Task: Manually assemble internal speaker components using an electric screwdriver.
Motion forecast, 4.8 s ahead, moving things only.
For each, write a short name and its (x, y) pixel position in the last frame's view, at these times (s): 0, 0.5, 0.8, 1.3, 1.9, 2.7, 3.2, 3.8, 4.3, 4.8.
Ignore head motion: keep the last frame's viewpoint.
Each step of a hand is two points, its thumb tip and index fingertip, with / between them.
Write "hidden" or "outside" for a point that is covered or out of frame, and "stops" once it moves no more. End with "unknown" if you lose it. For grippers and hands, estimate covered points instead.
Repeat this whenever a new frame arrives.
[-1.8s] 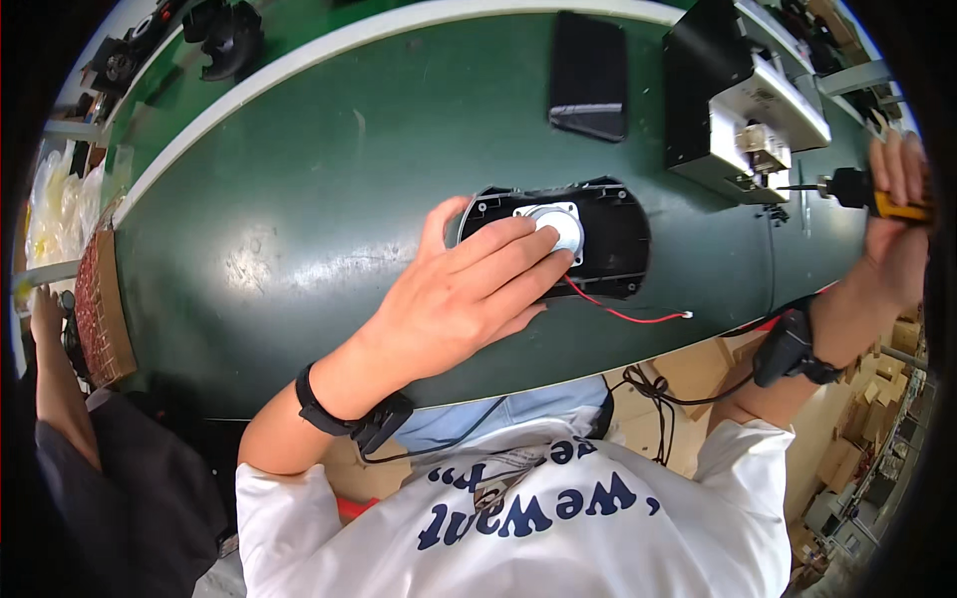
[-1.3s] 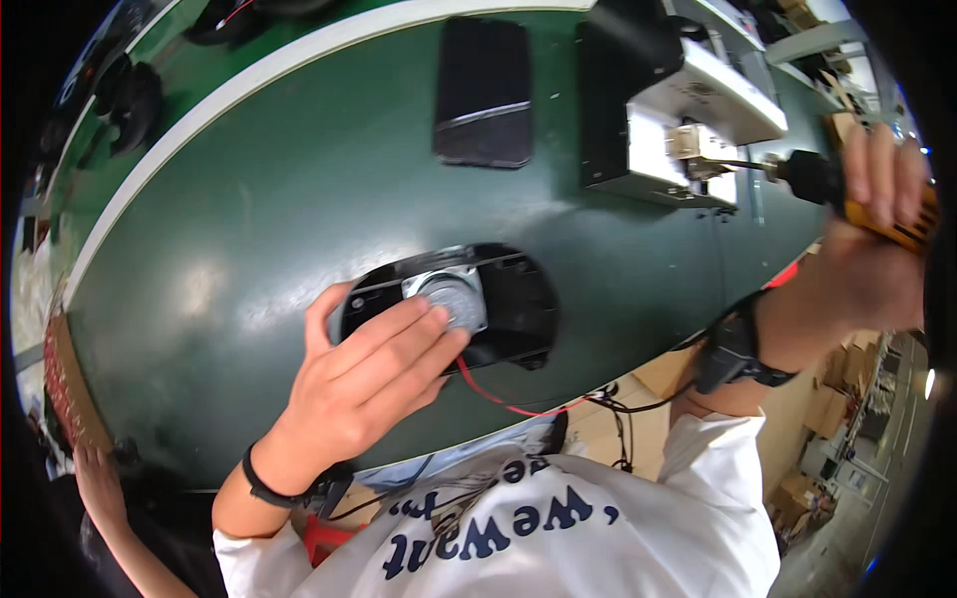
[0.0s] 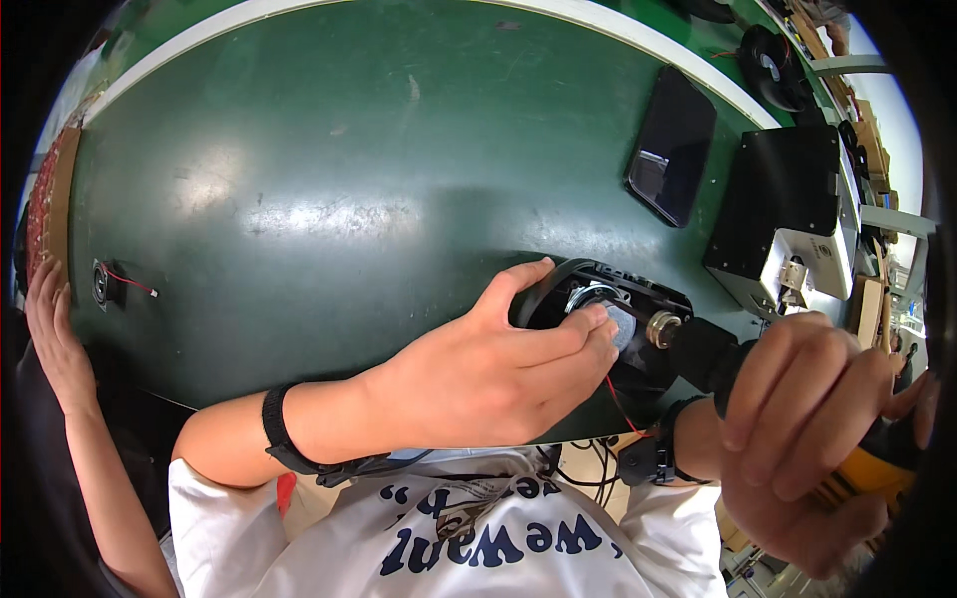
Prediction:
yellow electric screwdriver: (815, 426) (811, 417) (806, 410) (802, 421) (793, 411) (893, 341) hidden (887, 371) (800, 458) (785, 445)
black housing with speaker: (613, 329) (611, 331) (608, 329) (607, 330) (603, 322) (567, 319) (571, 318) (565, 323) (580, 313) (590, 307)
left hand: (567, 369)/(593, 349) (565, 375)/(593, 356) (565, 375)/(593, 357) (565, 377)/(586, 360) (552, 372)/(568, 362) (527, 366)/(587, 325) (503, 360)/(561, 330) (489, 371)/(551, 342) (520, 363)/(574, 333) (531, 364)/(588, 336)
right hand: (848, 557)/(908, 406) (844, 527)/(908, 359) (840, 526)/(905, 352) (814, 542)/(906, 361) (781, 531)/(872, 329) (658, 272)/(726, 199) unknown

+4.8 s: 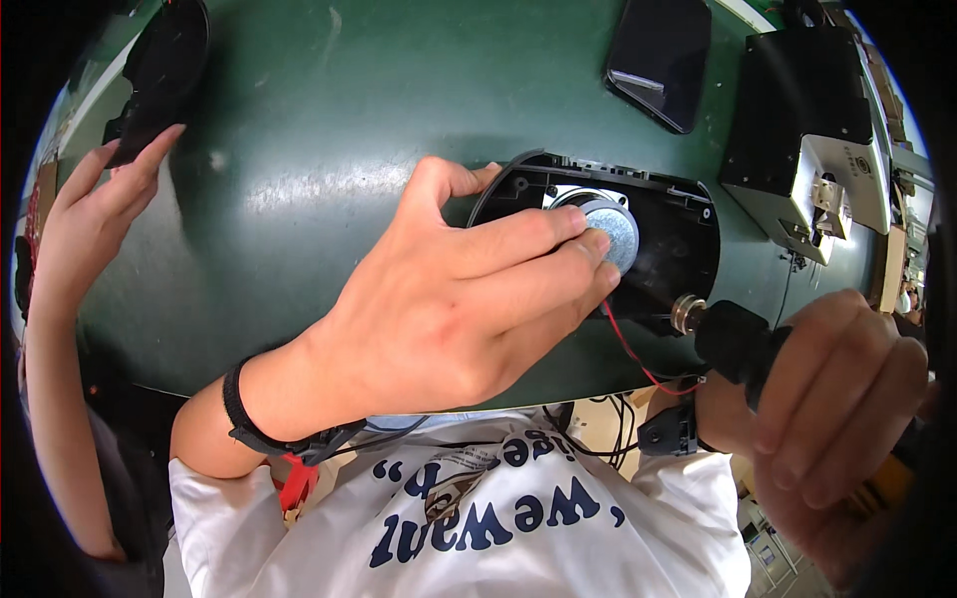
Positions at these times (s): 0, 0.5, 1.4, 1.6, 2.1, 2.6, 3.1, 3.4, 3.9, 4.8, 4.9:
yellow electric screwdriver: (837, 419) (835, 426) (821, 441) (843, 449) hidden hidden hidden hidden hidden hidden hidden
black housing with speaker: (162, 75) (162, 75) (162, 75) (162, 75) (162, 75) (162, 75) (162, 75) (162, 75) (64, 189) (467, 226) (469, 226)
left hand: (532, 309)/(595, 272) (534, 309)/(595, 278) (533, 308)/(589, 277) (539, 298)/(598, 266) (520, 307)/(581, 257) unknown
right hand: (850, 554)/(919, 350) (815, 586)/(910, 429) unknown

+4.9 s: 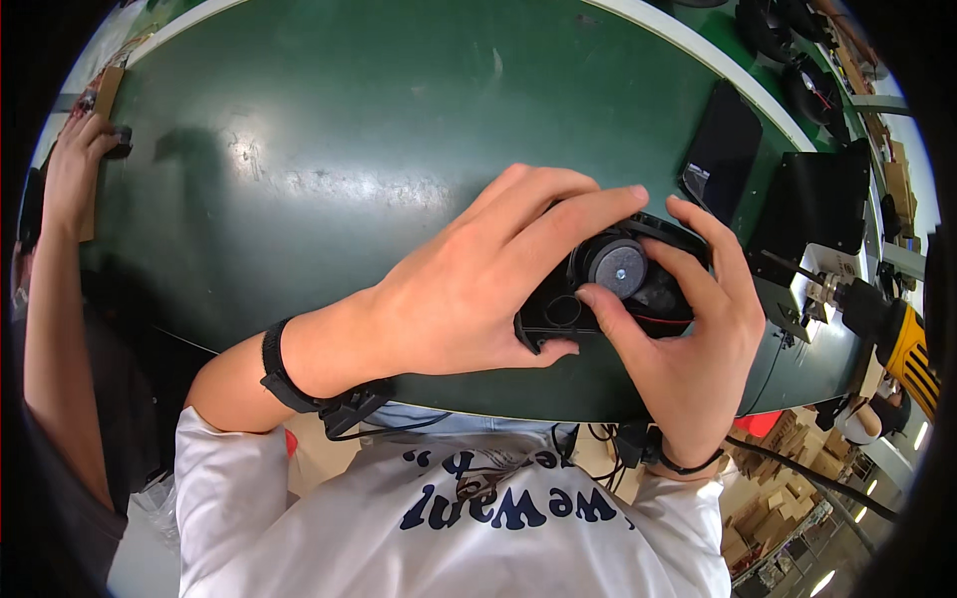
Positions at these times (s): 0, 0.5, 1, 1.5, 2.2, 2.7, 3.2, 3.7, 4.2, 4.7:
black housing with speaker: (616, 280) (611, 282) (611, 281) (610, 283) (611, 280) (610, 278) (614, 274) (599, 281) (579, 236) (600, 256)
left hand: (552, 330)/(626, 199) (553, 328)/(624, 198) (553, 324)/(627, 202) (549, 329)/(616, 246) (553, 331)/(612, 207) (569, 345)/(623, 203) (567, 338)/(622, 209) (551, 327)/(597, 280) (538, 302)/(588, 252) (535, 307)/(601, 277)
right hand: (613, 294)/(655, 249) (610, 293)/(650, 247) (611, 293)/(651, 248) (675, 349)/(706, 296) (636, 316)/(655, 286) (605, 301)/(648, 270) (603, 290)/(648, 259) (589, 298)/(623, 275) unknown

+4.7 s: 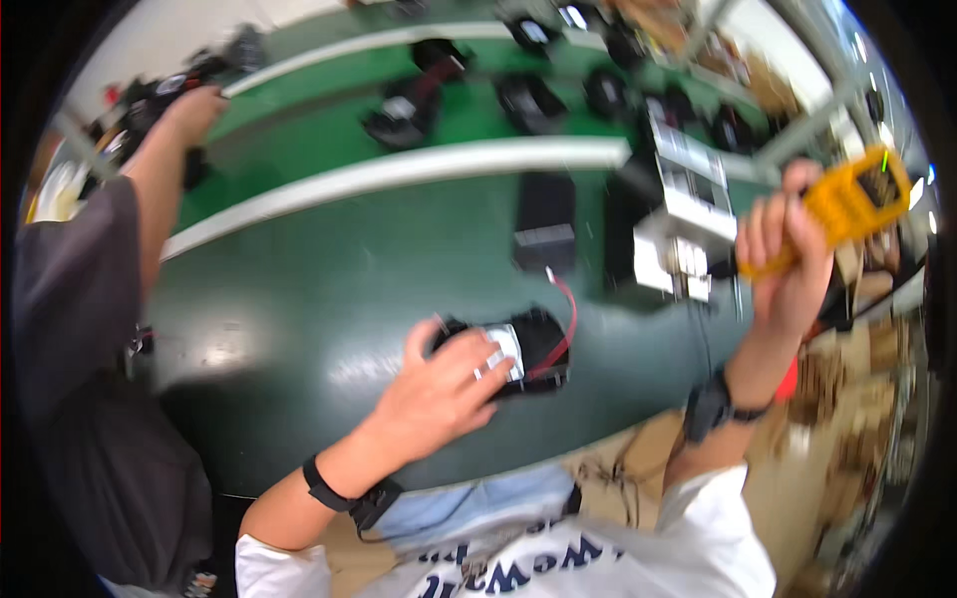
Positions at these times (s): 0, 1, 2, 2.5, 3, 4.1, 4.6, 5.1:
yellow electric screwdriver: (822, 221) (812, 251) (697, 325) (677, 326) (640, 306) (822, 266) (807, 254) (728, 335)
black housing with speaker: (501, 353) (497, 355) (523, 357) (517, 355) (512, 357) (482, 369) (485, 366) (503, 362)
left hand: (483, 407)/(508, 366) (475, 405)/(501, 365) (508, 400)/(519, 383) (506, 408)/(512, 375) (503, 403)/(505, 391) (466, 413)/(482, 385) (466, 420)/(486, 380) (483, 406)/(502, 377)
right hand: (799, 208)/(783, 166) (799, 222)/(766, 180) (623, 339)/(554, 249) (573, 337)/(515, 251) (519, 310)/(473, 242) (876, 259)/(832, 260) (820, 225)/(782, 190) (702, 359)/(687, 325)

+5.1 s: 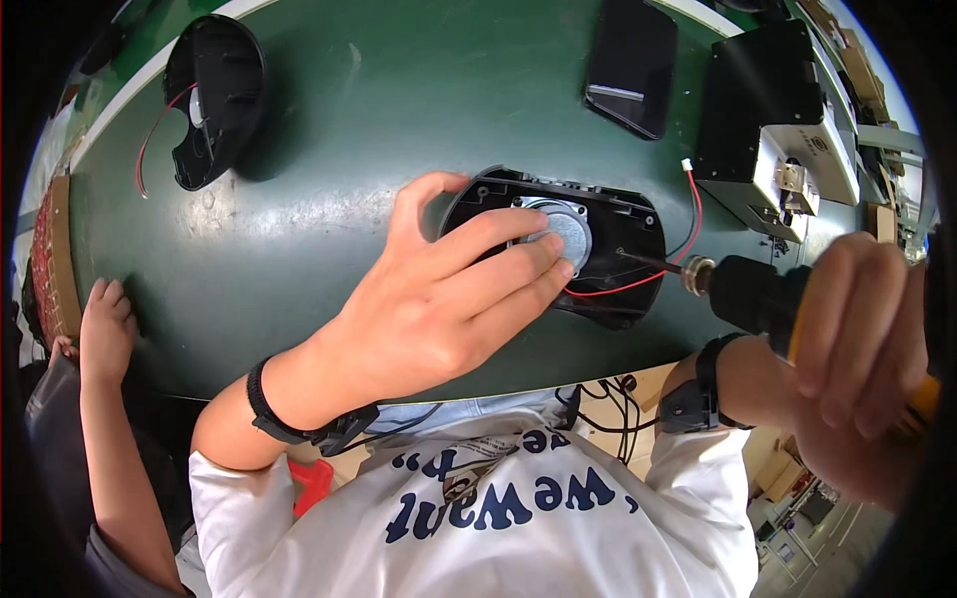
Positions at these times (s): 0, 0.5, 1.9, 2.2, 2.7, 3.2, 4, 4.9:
yellow electric screwdriver: (852, 344) (810, 358) (794, 383) (790, 377) (906, 308) (859, 80) (873, 129) (873, 129)
black housing with speaker: (556, 244) (555, 244) (563, 241) (565, 237) (546, 245) outside outside hidden
black housing with speaker: (214, 102) (214, 102) (214, 102) (214, 102) (214, 102) (214, 102) (214, 80) (502, 233)
left hand: (512, 300)/(552, 267) (509, 293)/(544, 271) (520, 301)/(555, 269) (515, 302)/(554, 269) (498, 305)/(555, 256) outside (285, 42)/(192, 52) (470, 329)/(490, 96)
right hand: (889, 431)/(908, 386) (727, 457)/(790, 434) (749, 388)/(758, 325) (762, 385)/(776, 273) unknown

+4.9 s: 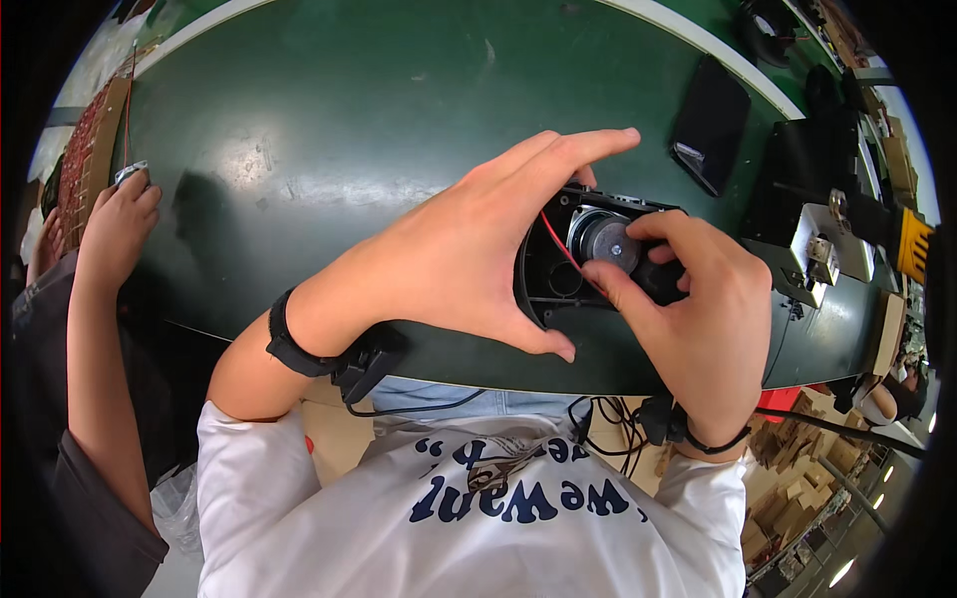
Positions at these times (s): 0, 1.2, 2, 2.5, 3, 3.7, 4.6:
yellow electric screwdriver: (909, 242) (909, 242) (909, 242) (909, 242) (898, 235) (915, 325) (848, 309)
black housing with speaker: (601, 257) (600, 259) (595, 257) (577, 256) (580, 234) (582, 237) (646, 255)
left hand: (556, 340)/(632, 137) (553, 336)/(626, 166) (550, 347)/(589, 239) (551, 319)/(591, 274) (538, 294)/(592, 256) (529, 292)/(589, 259) (616, 286)/(631, 276)
right hand: (614, 273)/(646, 238) (601, 280)/(635, 241) (633, 329)/(681, 243) (638, 332)/(700, 238) unknown

